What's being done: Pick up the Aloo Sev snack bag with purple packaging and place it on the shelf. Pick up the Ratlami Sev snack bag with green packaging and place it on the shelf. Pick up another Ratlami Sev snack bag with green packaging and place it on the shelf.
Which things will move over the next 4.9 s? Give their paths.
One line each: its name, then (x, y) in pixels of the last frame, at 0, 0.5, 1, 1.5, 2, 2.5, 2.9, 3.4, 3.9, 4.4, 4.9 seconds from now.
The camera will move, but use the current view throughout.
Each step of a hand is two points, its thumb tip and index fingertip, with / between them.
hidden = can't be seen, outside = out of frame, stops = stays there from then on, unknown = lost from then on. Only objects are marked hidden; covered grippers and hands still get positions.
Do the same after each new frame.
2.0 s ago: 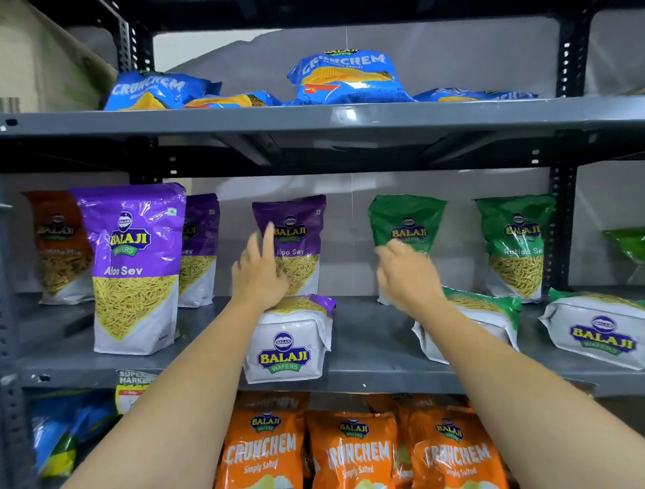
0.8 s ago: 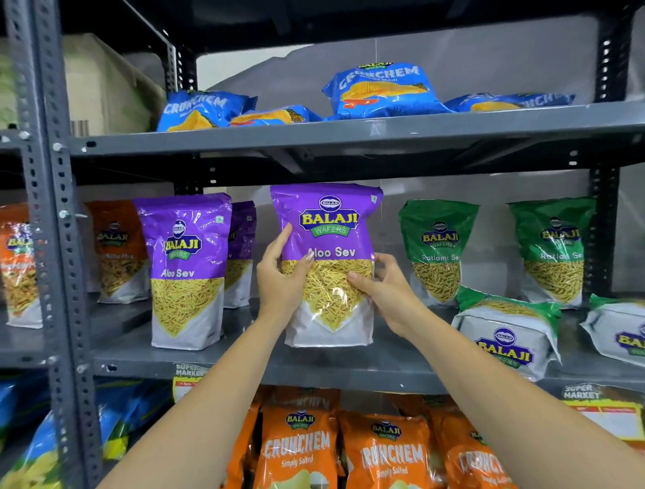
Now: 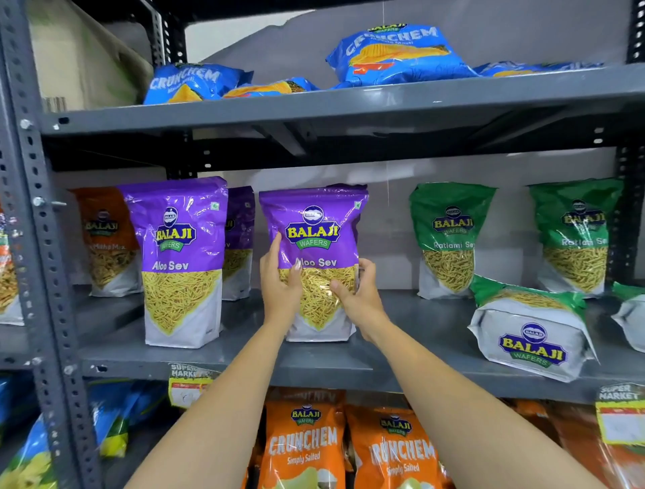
green Ratlami Sev bag: (532, 330) (532, 330) (532, 330) (535, 326) (550, 239) (506, 247) (467, 260) stops
green Ratlami Sev bag: (632, 318) (632, 318) (632, 318) (632, 318) (632, 318) (632, 318) (632, 318) (632, 318) (632, 318) outside outside
left hand: (295, 264)/(279, 235) (307, 258)/(277, 229) (475, 281)/(458, 273) (514, 300)/(517, 311) (511, 281)/(476, 244) (483, 289)/(446, 244) (446, 298)/(419, 248) (450, 300)/(421, 257) (606, 265)/(604, 235) outside outside/(617, 253)
right hand: (332, 283)/(349, 265) (355, 264)/(373, 242) (546, 282)/(555, 288) (539, 298)/(567, 305) (563, 259)/(601, 213) (521, 270)/(557, 226) (481, 270)/(510, 243) (481, 281)/(516, 248) outside outside outside

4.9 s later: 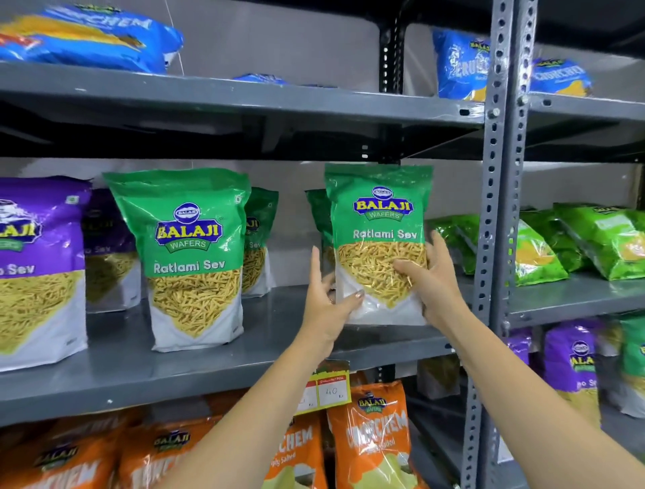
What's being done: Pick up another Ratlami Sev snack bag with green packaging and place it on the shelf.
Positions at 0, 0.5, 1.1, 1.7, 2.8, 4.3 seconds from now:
green Ratlami Sev bag: (188, 260) (188, 260) (188, 260) (188, 260) (188, 260) (224, 257)
green Ratlami Sev bag: (379, 245) (352, 251) (330, 252) (337, 251) (373, 248) (373, 248)
left hand: (364, 296)/(318, 249) (345, 309)/(307, 258) (319, 309)/(284, 259) (333, 317)/(300, 276) (177, 281)/(157, 253) (213, 322)/(184, 277)
right hand: (393, 269)/(433, 235) (368, 276)/(397, 235) (335, 286)/(359, 247) (340, 314)/(348, 280) (325, 268)/(329, 248) (225, 330)/(260, 289)

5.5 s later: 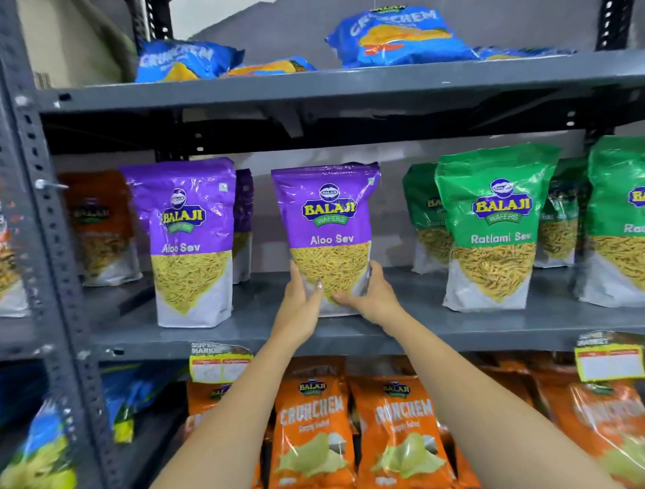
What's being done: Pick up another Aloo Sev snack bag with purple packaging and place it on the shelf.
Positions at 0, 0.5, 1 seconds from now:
purple Aloo Sev bag: (329, 242) (343, 242) (343, 241)
right hand: (333, 294)/(358, 266) (348, 298)/(374, 269) (347, 297)/(376, 267)

